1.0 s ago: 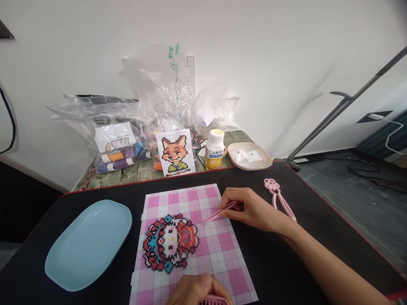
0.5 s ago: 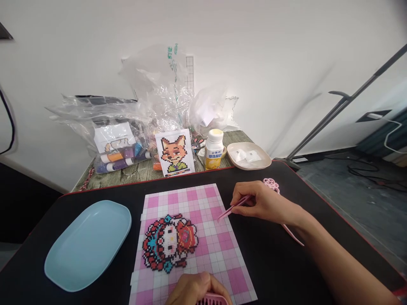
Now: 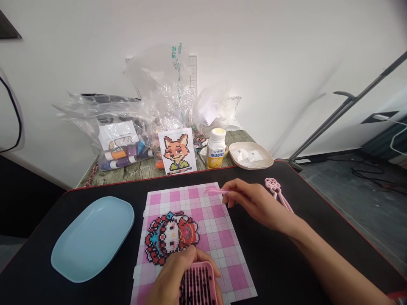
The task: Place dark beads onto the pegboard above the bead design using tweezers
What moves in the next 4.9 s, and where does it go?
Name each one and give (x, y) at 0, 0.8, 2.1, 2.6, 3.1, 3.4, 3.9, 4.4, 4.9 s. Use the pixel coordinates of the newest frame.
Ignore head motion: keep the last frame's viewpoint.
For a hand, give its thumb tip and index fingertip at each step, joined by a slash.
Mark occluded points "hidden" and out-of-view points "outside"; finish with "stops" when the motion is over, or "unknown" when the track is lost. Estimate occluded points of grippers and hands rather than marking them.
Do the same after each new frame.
small pink tweezers: (219, 191) (217, 189) (199, 239) stops
pink grooved tray of dark beads: hidden (176, 247) (188, 259) stops
right hand: (229, 192)/(224, 193) (224, 192)/(218, 193) (207, 241)/(198, 235) (208, 241)/(200, 236) (208, 240)/(199, 233) stops

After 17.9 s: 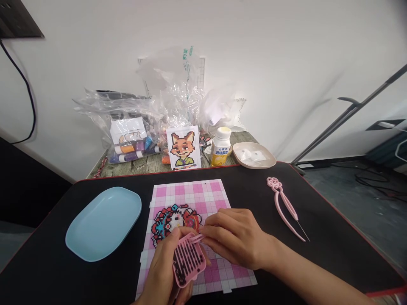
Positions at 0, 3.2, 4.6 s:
small pink tweezers: (198, 238) (217, 201) (199, 232)
right hand: (204, 239)/(201, 233) (216, 201)/(215, 199) (205, 233)/(202, 228)

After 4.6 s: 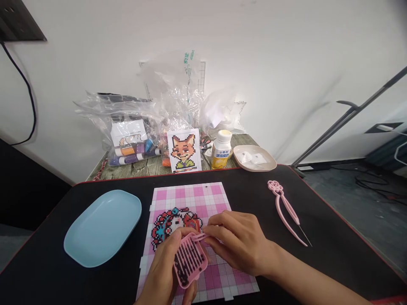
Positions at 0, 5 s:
small pink tweezers: (200, 237) (215, 200)
right hand: (207, 238)/(203, 233) (218, 201)/(218, 200)

